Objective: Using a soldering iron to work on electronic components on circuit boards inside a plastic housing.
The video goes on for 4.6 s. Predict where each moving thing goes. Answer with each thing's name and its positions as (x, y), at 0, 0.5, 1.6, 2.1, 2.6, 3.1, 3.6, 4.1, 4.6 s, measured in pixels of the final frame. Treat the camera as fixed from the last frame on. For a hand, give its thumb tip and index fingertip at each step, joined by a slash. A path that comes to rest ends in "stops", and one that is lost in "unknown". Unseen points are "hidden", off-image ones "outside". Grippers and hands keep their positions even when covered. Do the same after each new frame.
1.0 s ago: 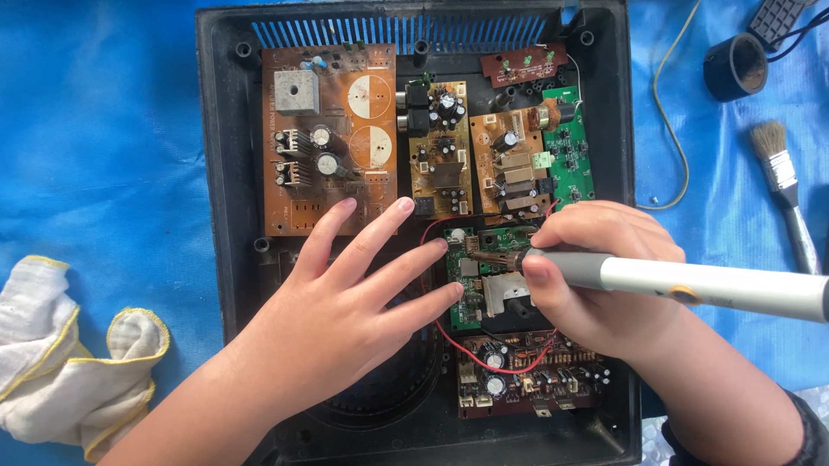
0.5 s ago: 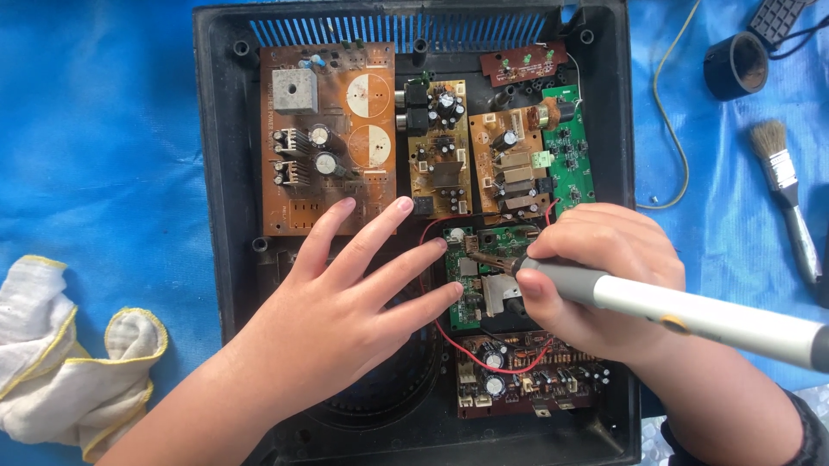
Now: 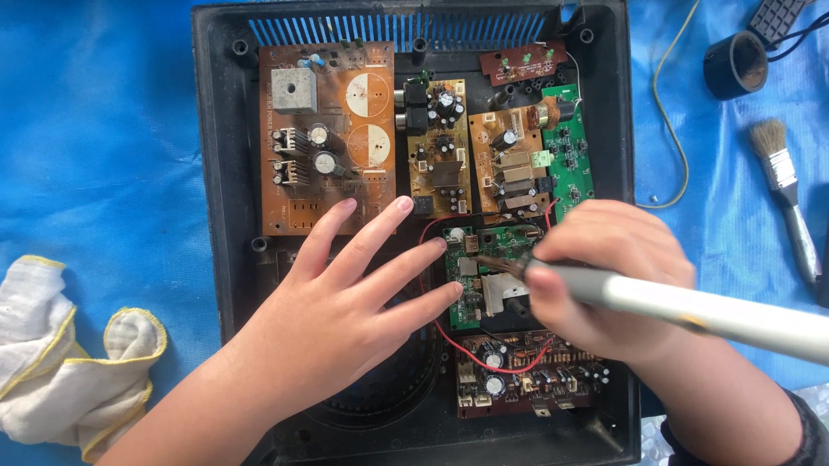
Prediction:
white and grey soldering iron: (652, 299) (679, 281) (655, 279) (639, 273) (645, 277) (635, 276) stops
left hand: (415, 309)/(452, 291) (413, 310)/(451, 292) (416, 307)/(455, 293) (418, 305)/(453, 293) (417, 299)/(429, 293) (420, 300)/(436, 297) stops
right hand: (538, 268)/(546, 256) (563, 242)/(573, 240) (535, 263)/(544, 262) (522, 265)/(534, 264) (524, 274)/(532, 257) (515, 278)/(522, 254) (515, 278)/(520, 260) stops

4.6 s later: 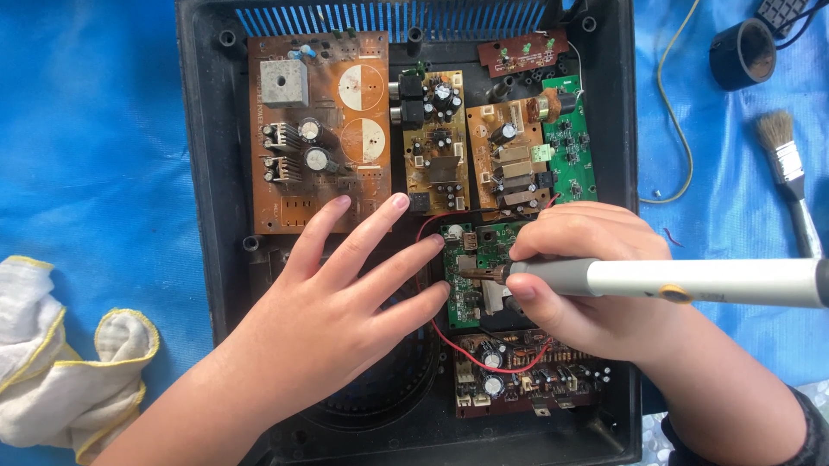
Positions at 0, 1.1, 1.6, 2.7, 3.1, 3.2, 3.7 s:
left hand: (420, 301)/(434, 296) (448, 358)/(453, 364) (448, 368)/(477, 380) (449, 382)/(472, 377) (451, 385)/(472, 375) (451, 385)/(473, 375) (446, 379)/(472, 377)

